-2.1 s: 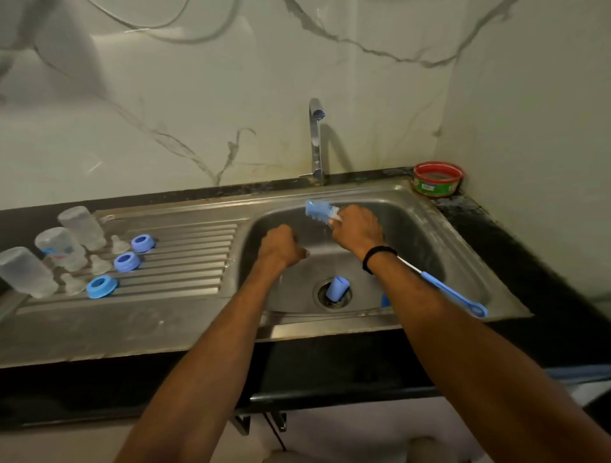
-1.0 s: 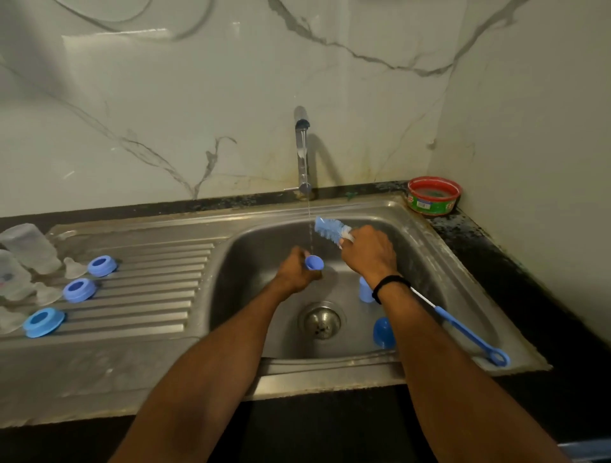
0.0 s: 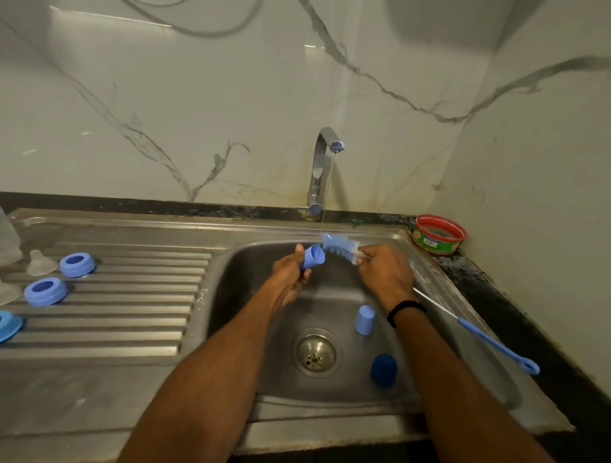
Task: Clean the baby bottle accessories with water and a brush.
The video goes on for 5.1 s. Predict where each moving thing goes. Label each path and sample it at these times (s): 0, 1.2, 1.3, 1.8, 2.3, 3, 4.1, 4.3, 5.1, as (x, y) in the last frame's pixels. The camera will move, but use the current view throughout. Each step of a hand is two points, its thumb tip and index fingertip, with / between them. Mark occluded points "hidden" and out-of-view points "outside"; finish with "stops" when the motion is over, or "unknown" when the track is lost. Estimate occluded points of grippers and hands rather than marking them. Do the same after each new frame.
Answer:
blue long-handled bottle brush: (342, 247) (328, 260) (329, 253) (333, 255) (331, 255) (328, 255) (321, 253) (316, 251) (322, 253)
light blue baby bottle cap: (312, 257) (312, 249) (317, 253) (317, 244) (316, 244) (313, 245) (306, 242) (299, 237) (307, 242)
left hand: (302, 247)/(308, 257) (307, 241)/(313, 244) (317, 236)/(319, 242) (313, 239)/(317, 244) (312, 244)/(317, 244) (313, 236)/(315, 244) (319, 232)/(313, 238) (305, 232)/(304, 237) (316, 235)/(312, 240)
right hand: (361, 259)/(357, 258) (337, 266)/(338, 266) (337, 262)/(340, 264) (340, 264)/(339, 266) (339, 264)/(338, 267) (337, 263)/(337, 261) (331, 261)/(332, 261) (328, 261)/(329, 261) (333, 261)/(333, 265)

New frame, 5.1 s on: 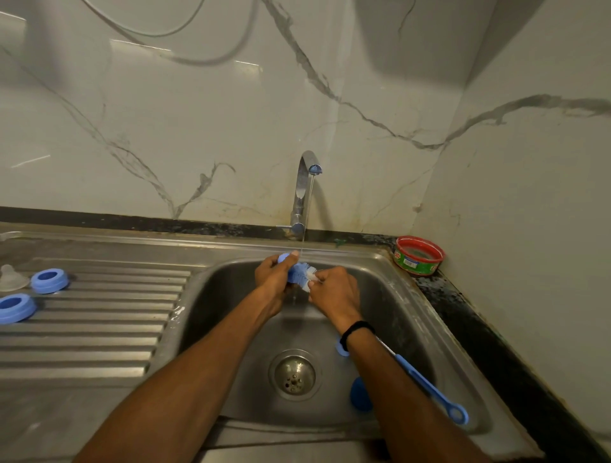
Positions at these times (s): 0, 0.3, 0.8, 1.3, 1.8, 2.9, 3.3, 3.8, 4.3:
light blue baby bottle cap: (287, 263) (290, 262) (295, 266) (297, 268) (293, 259) (297, 264) (299, 269) (292, 267) (296, 264)
left hand: (297, 256)/(293, 261) (295, 258)/(292, 259) (287, 259)/(291, 259) (294, 253)/(290, 260) (287, 257)/(292, 255) (292, 264)/(302, 265) (296, 253)/(298, 265) (295, 258)/(295, 265) (297, 264)/(304, 270)

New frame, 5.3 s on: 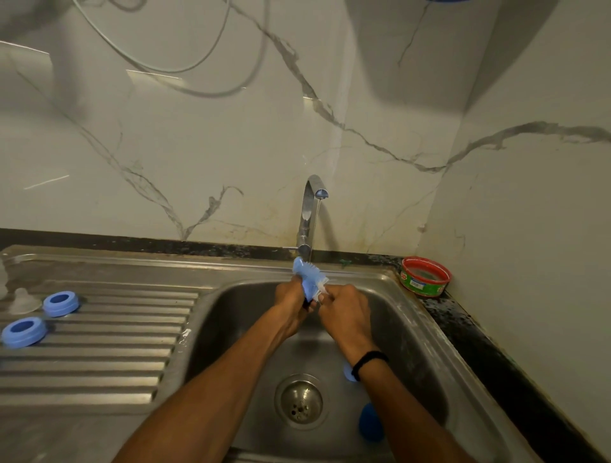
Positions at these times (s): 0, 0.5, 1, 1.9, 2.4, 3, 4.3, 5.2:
left hand: (305, 273)/(309, 287) (300, 270)/(305, 284) (318, 290)/(306, 278) (312, 280)/(305, 277) (318, 291)/(304, 273) (315, 288)/(305, 272) (291, 277)/(298, 291) (295, 281)/(297, 289)
right hand: (325, 292)/(323, 298) (329, 296)/(330, 294) (333, 295)/(336, 293) (331, 297)/(335, 293) (331, 297)/(336, 294) (328, 294)/(332, 295) (328, 299)/(331, 293) (330, 298)/(335, 291)

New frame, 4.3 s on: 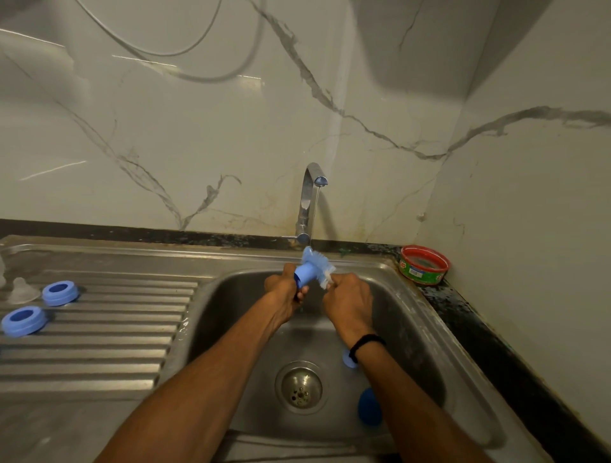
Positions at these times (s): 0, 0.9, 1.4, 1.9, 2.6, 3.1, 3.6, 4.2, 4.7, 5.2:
blue long-handled bottle brush: (320, 265) (323, 269) (328, 271) (330, 271) (334, 269) (336, 270) stops
light blue baby bottle cap: (305, 275) (302, 269) (296, 270) (304, 276) (303, 274) (305, 268) (308, 266) (297, 263) (295, 275) (306, 283)
left hand: (291, 266)/(299, 280) (295, 270)/(297, 278) (296, 262)/(293, 274) (300, 265)/(306, 281) (301, 272)/(306, 268) (312, 281)/(308, 271) (301, 264)/(310, 263) (302, 254)/(290, 251) (299, 284)/(297, 262) (298, 278)/(305, 284)
right hand: (329, 287)/(331, 282) (330, 287)/(336, 279) (335, 285)/(341, 282) (337, 288)/(343, 282) (341, 285)/(346, 283) (343, 285)/(347, 282) (342, 285)/(349, 281) (342, 284)/(349, 283) (346, 282)/(350, 283) (347, 285)/(356, 280)

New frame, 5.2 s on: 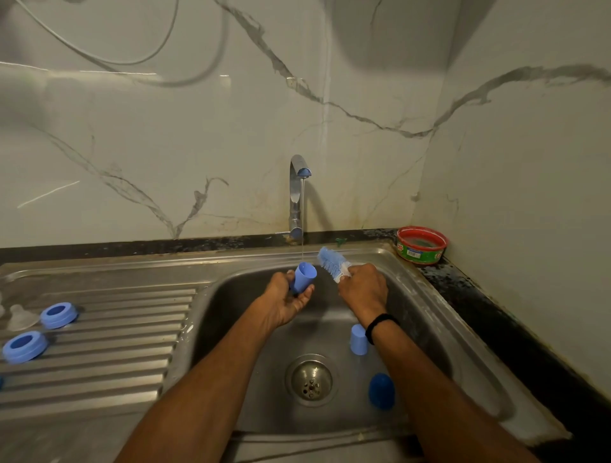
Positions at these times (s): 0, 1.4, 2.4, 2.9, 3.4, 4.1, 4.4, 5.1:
blue long-handled bottle brush: (333, 263) (335, 264) (333, 265) (334, 265) (333, 265) (301, 288) (276, 283) (259, 286)
light blue baby bottle cap: (304, 278) (305, 269) (297, 270) (302, 264) (292, 273) (266, 289) (242, 304) (239, 322)
left hand: (295, 274)/(303, 278) (303, 261)/(304, 263) (297, 273)/(300, 268) (308, 268)/(299, 260) (300, 281)/(289, 263) (273, 303)/(252, 277) (245, 322)/(242, 291) (243, 339)/(232, 304)
right hand: (343, 275)/(353, 269) (342, 277)/(350, 272) (341, 274)/(346, 274) (341, 278)/(347, 276) (340, 279)/(348, 275) (314, 301)/(320, 292) (292, 296)/(297, 288) (273, 303)/(284, 294)

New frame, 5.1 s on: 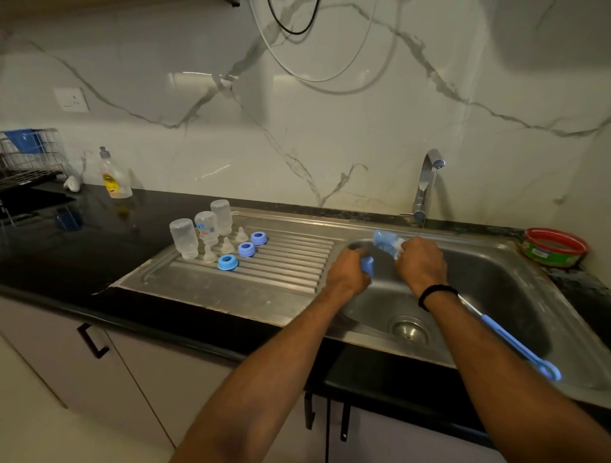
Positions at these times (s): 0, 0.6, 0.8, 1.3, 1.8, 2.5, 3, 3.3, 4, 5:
blue long-handled bottle brush: (388, 242) (370, 235) (336, 227) (283, 224) (281, 229) (350, 241) (477, 285) (484, 285) (434, 261) (419, 248)
light blue baby bottle cap: (367, 266) (347, 252) (299, 246) (253, 258) (250, 258) (244, 260) stops
light blue baby bottle cap: (461, 314) (461, 314) (461, 314) (461, 314) (461, 314) (461, 314) (461, 314) (462, 321) (399, 263) (397, 251)
left hand: (370, 275)/(365, 251) (347, 255)/(334, 236) (298, 251)/(288, 232) (253, 266)/(249, 244) (251, 267)/(243, 239) (318, 250)/(311, 235) (448, 304)/(435, 283) (473, 313)/(465, 300) (400, 250)/(397, 260) (394, 243)/(391, 253)
right hand: (396, 256)/(405, 253) (377, 244)/(385, 247) (347, 237)/(350, 238) (297, 234)/(300, 239) (297, 238)/(298, 241) (360, 248)/(367, 250) (489, 286)/(500, 286) (499, 281)/(509, 285) (444, 273)/(446, 275) (437, 260)/(434, 259)

